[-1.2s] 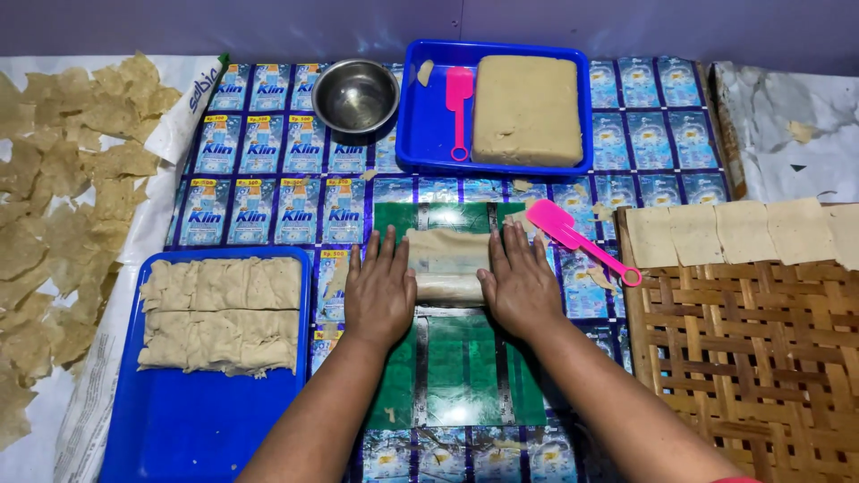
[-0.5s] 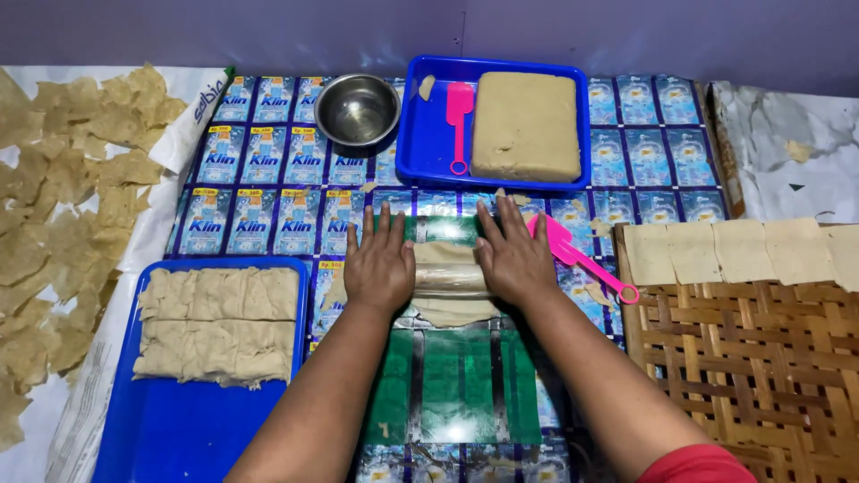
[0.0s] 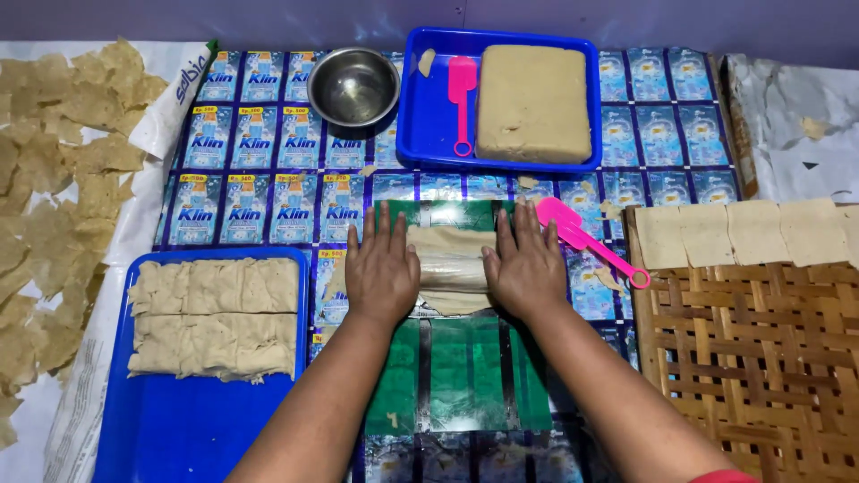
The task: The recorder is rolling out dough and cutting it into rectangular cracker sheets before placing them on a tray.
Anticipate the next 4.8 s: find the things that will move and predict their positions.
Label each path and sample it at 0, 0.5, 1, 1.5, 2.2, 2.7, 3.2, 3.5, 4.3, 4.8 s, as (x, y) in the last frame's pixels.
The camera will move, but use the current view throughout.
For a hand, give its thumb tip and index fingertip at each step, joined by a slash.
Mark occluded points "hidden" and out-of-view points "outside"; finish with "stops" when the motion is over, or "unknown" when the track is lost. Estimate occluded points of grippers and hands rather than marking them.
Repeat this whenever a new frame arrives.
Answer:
wooden rolling pin: (452, 274) (449, 318) (449, 268) (453, 303) (457, 250) (451, 282) (426, 289) (376, 263) stops
pink plastic spatula: (591, 241) (591, 241) (591, 241) (591, 241) (591, 241) (591, 241) (580, 241) (564, 260) (505, 352) (506, 325)
left hand: (411, 248)/(401, 217) (405, 335)/(395, 298) (411, 239)/(398, 215) (434, 323)/(420, 280) (416, 194)/(407, 164) (424, 248)/(407, 217) (402, 344)/(371, 313) (380, 327)/(353, 296) stops
right hand: (484, 250)/(501, 213) (482, 333)/(504, 288) (473, 237)/(486, 198) (489, 319)/(485, 282) (481, 206)/(493, 167) (478, 267)/(493, 224) (574, 248)/(589, 227) (565, 271)/(579, 262) (504, 351)/(516, 347) (502, 315)/(516, 314)

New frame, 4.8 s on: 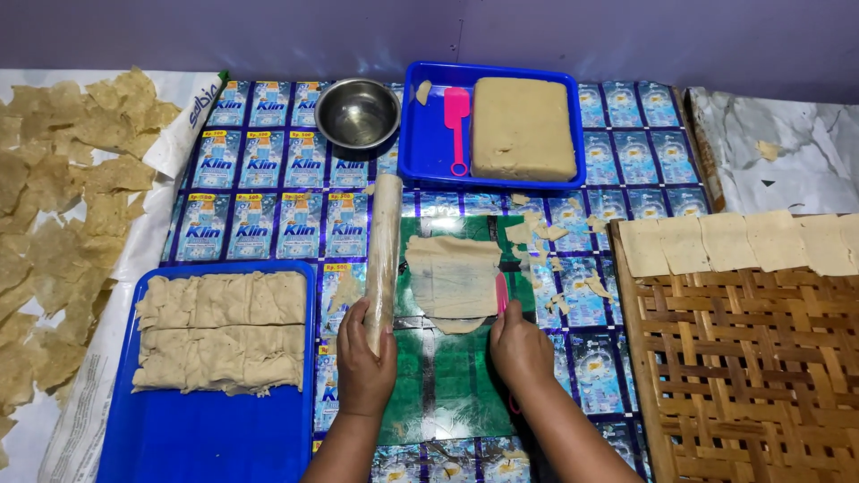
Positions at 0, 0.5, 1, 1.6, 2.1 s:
pink plastic spatula: (505, 329) (576, 299) (560, 272) (517, 266) (475, 291)
right hand: (501, 319)/(514, 319) (567, 296)/(562, 291) (536, 282)/(545, 272) (497, 274)/(503, 271) (471, 297)/(478, 290)

